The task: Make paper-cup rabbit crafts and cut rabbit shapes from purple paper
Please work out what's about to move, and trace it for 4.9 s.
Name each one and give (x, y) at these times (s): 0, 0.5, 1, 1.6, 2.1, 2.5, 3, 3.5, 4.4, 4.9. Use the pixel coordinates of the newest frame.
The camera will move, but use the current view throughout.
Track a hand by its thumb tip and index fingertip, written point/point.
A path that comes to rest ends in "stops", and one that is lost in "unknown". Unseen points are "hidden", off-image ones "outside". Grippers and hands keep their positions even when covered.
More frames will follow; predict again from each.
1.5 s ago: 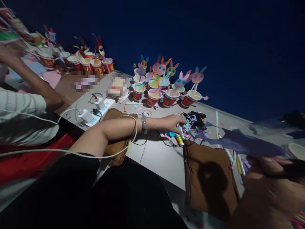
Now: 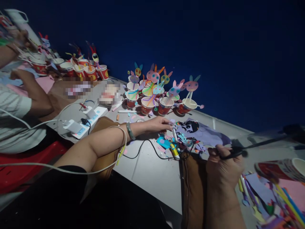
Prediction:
purple paper sheet: (210, 136) (188, 139) (180, 145) (178, 120) (178, 115) (180, 122) (181, 128) (180, 129) (182, 128) (182, 126)
black scissors: (243, 150) (217, 144) (206, 144) (211, 151) (183, 147) (186, 146) stops
left hand: (174, 129)/(173, 130) (178, 133)/(179, 131) (173, 144)/(172, 143) (174, 127)/(172, 128) (177, 122)/(174, 125) (182, 131)/(175, 134) (182, 138)/(178, 140) (183, 139)/(178, 140) (182, 135)/(177, 137) (181, 134)/(175, 135)
right hand: (215, 144)/(225, 151) (197, 144)/(206, 147) (188, 148)/(198, 149) (197, 152)/(193, 154) (173, 152)/(179, 156) (174, 151)/(179, 155) (176, 150)/(178, 155) (179, 150)/(180, 155) (178, 151)/(181, 157) (178, 150)/(182, 159)

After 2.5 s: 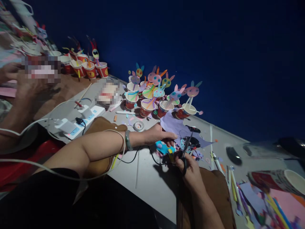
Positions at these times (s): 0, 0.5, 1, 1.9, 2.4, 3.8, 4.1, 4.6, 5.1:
purple paper sheet: (180, 128) (181, 135) (180, 135) (182, 134) (182, 133) (176, 130) (176, 130) (174, 128) (175, 131)
left hand: (182, 138)/(175, 140) (181, 145)/(177, 146) (183, 146)/(177, 147) (181, 143)/(176, 143) (181, 142)/(175, 141) (182, 143)/(176, 137) (181, 142)/(175, 138) (181, 142)/(179, 132) (180, 144)/(177, 139)

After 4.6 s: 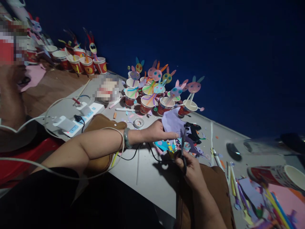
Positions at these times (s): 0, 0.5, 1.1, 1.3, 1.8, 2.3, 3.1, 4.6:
purple paper sheet: (175, 125) (176, 127) (176, 128) (176, 128) (176, 126) (179, 124) (181, 124) (189, 126)
left hand: (182, 139)/(180, 129) (181, 141)/(178, 136) (181, 141)/(179, 135) (182, 141)/(177, 136) (181, 142)/(173, 137) (181, 139)/(174, 137) (181, 139)/(173, 138) (181, 136)/(172, 135)

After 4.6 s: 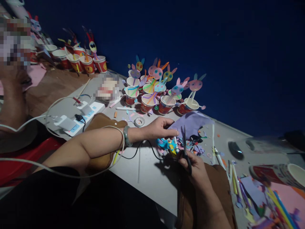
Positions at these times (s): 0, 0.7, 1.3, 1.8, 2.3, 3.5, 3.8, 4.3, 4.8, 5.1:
purple paper sheet: (190, 124) (192, 127) (193, 129) (194, 131) (198, 133) (197, 136) (197, 136) (196, 138) (195, 140) (195, 140)
left hand: (182, 135)/(174, 134) (182, 134)/(172, 134) (184, 131)/(172, 132) (181, 133)/(173, 133) (181, 122)/(175, 123) (187, 137)/(174, 138) (186, 136)/(174, 138) (185, 135)/(174, 136) (185, 138)/(173, 138) (184, 138)/(173, 137)

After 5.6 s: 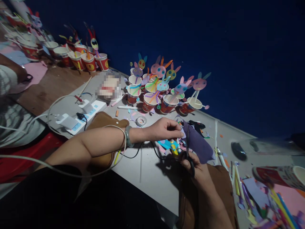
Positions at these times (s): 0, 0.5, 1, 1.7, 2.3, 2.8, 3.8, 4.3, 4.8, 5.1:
purple paper sheet: (197, 142) (195, 143) (192, 144) (190, 144) (190, 145) (190, 145) (189, 145) (199, 144) (195, 140) (195, 140)
black scissors: (187, 149) (187, 150) (187, 152) (187, 153) (187, 154) (188, 154) (188, 153) (191, 150) (203, 149) (208, 153)
left hand: (188, 137)/(177, 136) (188, 138)/(177, 137) (186, 136)/(177, 136) (187, 139)/(179, 138) (185, 139)/(177, 139) (186, 137)/(177, 137) (184, 137)/(177, 136) (185, 137)/(176, 135) (183, 130)/(173, 131) (186, 132)/(174, 132)
right hand: (179, 157)/(186, 165) (178, 158)/(186, 163) (179, 158)/(184, 164) (178, 159)/(182, 165) (179, 159)/(182, 164) (179, 160)/(182, 164) (179, 161)/(182, 164) (183, 158)/(189, 170) (212, 147)/(200, 161) (226, 159)/(199, 168)

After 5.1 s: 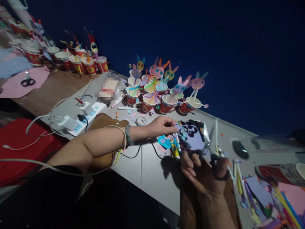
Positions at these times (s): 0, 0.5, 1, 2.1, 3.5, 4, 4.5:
black scissors: (207, 151) (203, 150) (201, 151) (186, 149) stops
small purple paper cutout: (178, 127) (180, 149) (181, 151) (185, 136) stops
left hand: (184, 131)/(173, 131) (182, 154)/(176, 150) (184, 145)/(177, 150) (191, 136)/(182, 137) (191, 141)/(182, 138) (191, 142)/(181, 140) (190, 143)/(181, 141)
right hand: (225, 156)/(199, 166) (186, 151)/(186, 153) (183, 152)/(183, 154) (178, 159)/(177, 158) (176, 158)/(174, 157) stops

